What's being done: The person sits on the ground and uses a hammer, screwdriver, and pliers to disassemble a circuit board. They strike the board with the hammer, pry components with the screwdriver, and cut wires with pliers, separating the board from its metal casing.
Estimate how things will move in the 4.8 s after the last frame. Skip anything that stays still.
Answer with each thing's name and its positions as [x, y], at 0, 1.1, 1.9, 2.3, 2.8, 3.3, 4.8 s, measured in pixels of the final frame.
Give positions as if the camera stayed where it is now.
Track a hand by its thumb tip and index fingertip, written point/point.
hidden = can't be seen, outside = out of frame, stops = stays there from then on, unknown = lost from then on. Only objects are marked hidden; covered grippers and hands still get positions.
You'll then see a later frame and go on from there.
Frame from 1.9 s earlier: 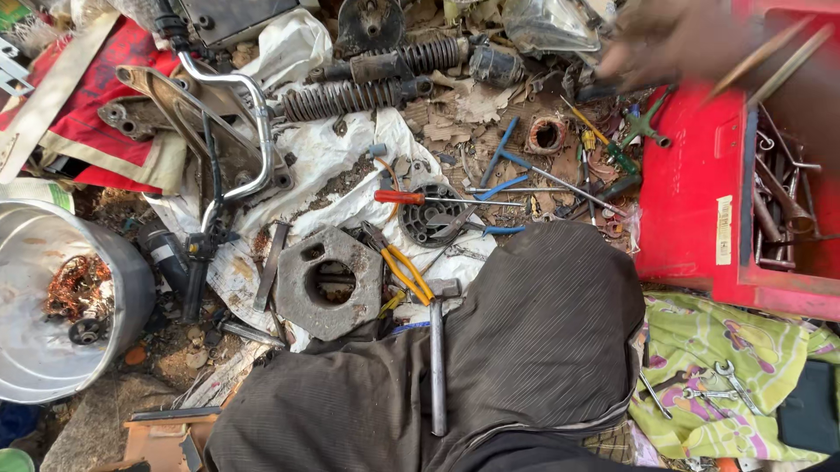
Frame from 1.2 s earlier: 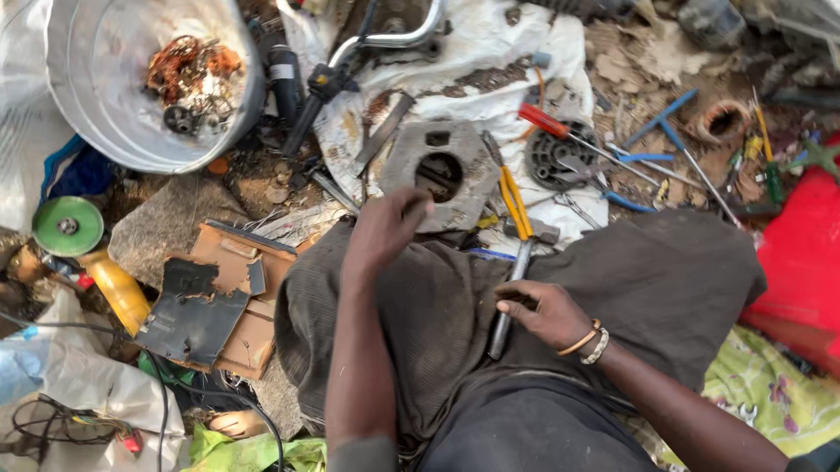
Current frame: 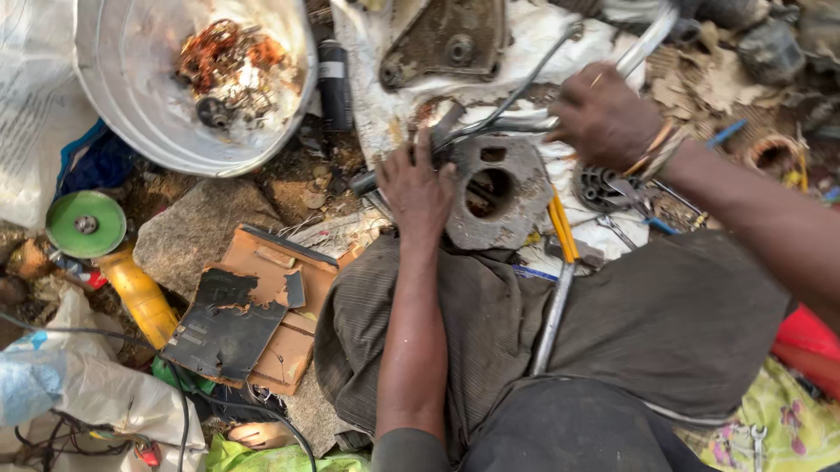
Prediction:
chrome handlebar with black grip and cable: [637, 55] [567, 102] [601, 111] [592, 116] [610, 131] [611, 138] [624, 148]
blue-handled cutting pliers: [643, 210] [643, 210] [727, 230] [803, 248] [622, 255] [568, 267] [551, 243]
red-handled screwdriver: [581, 137] [581, 137] [743, 202] [797, 179] stops
left hand: [454, 160]/[420, 130] [447, 143]/[436, 139] [478, 141]/[477, 149] [495, 153]/[498, 157] [508, 158]/[501, 164] [530, 166]/[515, 162] [515, 150]/[501, 167]
right hand: [545, 138]/[559, 115] [610, 195]/[608, 175] [706, 213]/[694, 198] [787, 224]/[775, 206] [675, 246]/[628, 233] [573, 306]/[553, 264] [560, 271]/[544, 223]

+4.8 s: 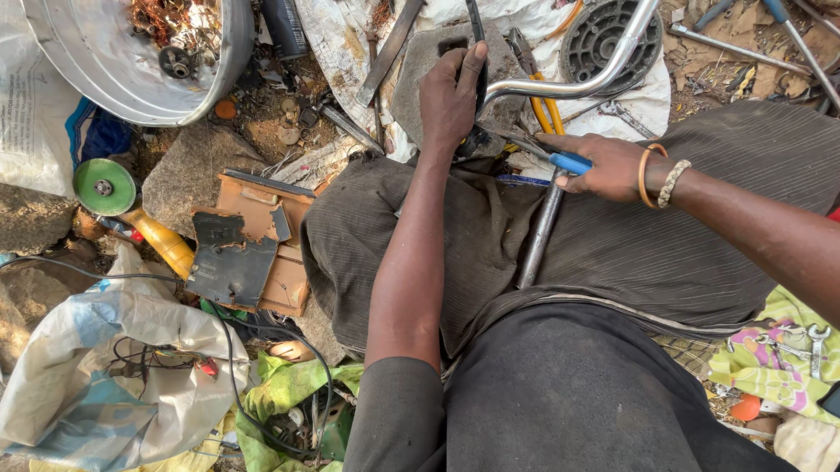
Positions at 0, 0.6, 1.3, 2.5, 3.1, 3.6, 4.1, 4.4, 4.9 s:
chrome handlebar with black grip and cable: [644, 16] [635, 24] outside [660, 5] [639, 17] [649, 8] [649, 8] [649, 8] [638, 10]
blue-handled cutting pliers: [551, 156] [543, 160] [563, 162] [552, 164] [544, 162] [583, 174] [575, 180] [572, 182] [546, 159]
left hand: [482, 49]/[480, 74] [482, 53]/[478, 71] [544, 146]/[547, 143] [502, 62]/[493, 64] [512, 75]/[494, 53] [574, 165]/[573, 162] [568, 174]/[570, 168] [570, 170]/[568, 169] [518, 79]/[487, 69]
right hand: [555, 188]/[540, 133] [554, 190]/[548, 147] [559, 188]/[571, 180] [552, 192]/[568, 183] [552, 189]/[556, 159] [567, 213]/[568, 176] [574, 192]/[583, 185] [575, 189]/[581, 183] [563, 195]/[570, 176]

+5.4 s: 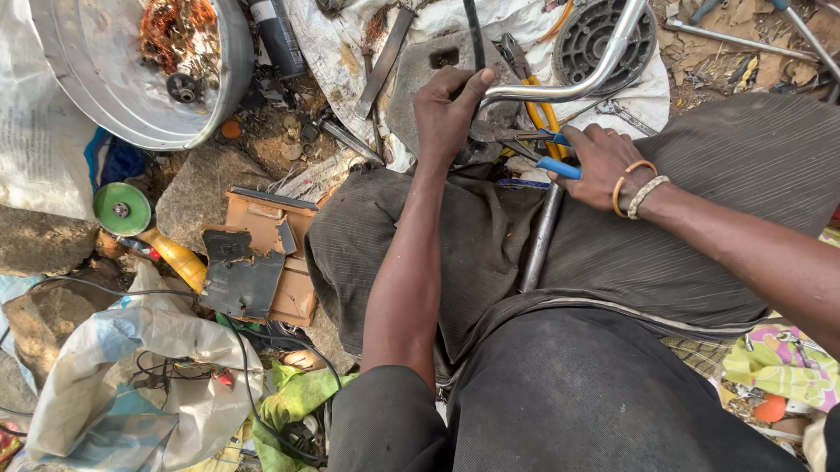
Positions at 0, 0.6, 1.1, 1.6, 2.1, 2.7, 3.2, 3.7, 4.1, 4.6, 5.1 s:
chrome handlebar with black grip and cable: [633, 16] [624, 19] [624, 19] [629, 3] outside [626, 9] [631, 17] [629, 11] [629, 11] [629, 11] [619, 4]
blue-handled cutting pliers: [538, 148] [563, 172] [568, 153] [539, 164] [540, 171] [539, 151] [539, 143] [558, 155] [536, 162] [546, 161] [533, 159]
left hand: [491, 75]/[485, 84] [552, 173]/[566, 144] [568, 137]/[564, 131] [471, 167]/[431, 137] [471, 167]/[435, 139] [505, 78]/[494, 81] [492, 65]/[478, 60] [573, 172]/[563, 157] [567, 159]/[580, 156] [553, 190]/[543, 192] [508, 74]/[492, 70]
right hand: [553, 179]/[570, 134] [570, 182]/[577, 156] [573, 161]/[582, 126] [564, 202]/[570, 190] [559, 216]/[556, 207] [579, 180]/[580, 148] [581, 179]/[573, 128] [566, 171]/[578, 156] [545, 182]/[553, 158] [568, 202]/[547, 154] [550, 192]/[555, 137]

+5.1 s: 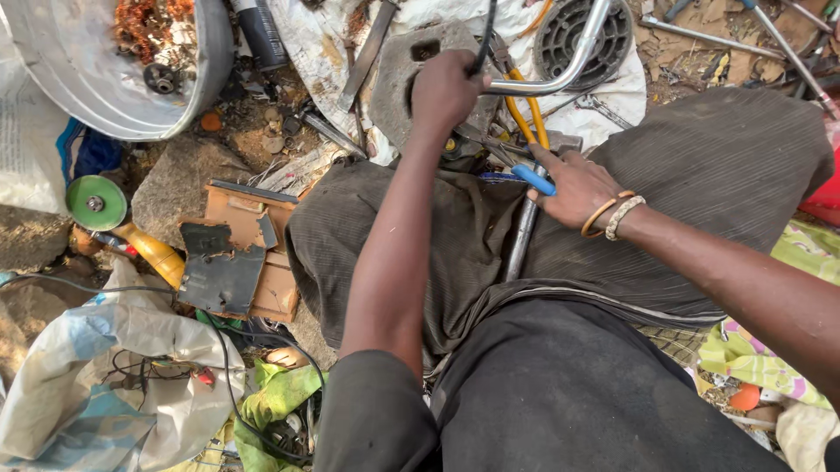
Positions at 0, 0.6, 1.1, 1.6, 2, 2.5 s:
chrome handlebar with black grip and cable: [598, 13] [604, 35] [604, 35] [604, 35] [597, 27] [609, 13]
blue-handled cutting pliers: [517, 164] [495, 144] [492, 148] [493, 133] [518, 171] [509, 198]
left hand: [491, 80]/[476, 76] [555, 192]/[583, 126] [547, 187]/[547, 164] [552, 163]/[550, 157] [452, 178]/[409, 145] [437, 140]/[410, 113]
right hand: [533, 197]/[538, 143] [552, 198]/[555, 183] [554, 206]/[572, 169] [550, 172]/[570, 149] [527, 198]/[555, 208] [511, 228]/[525, 246]

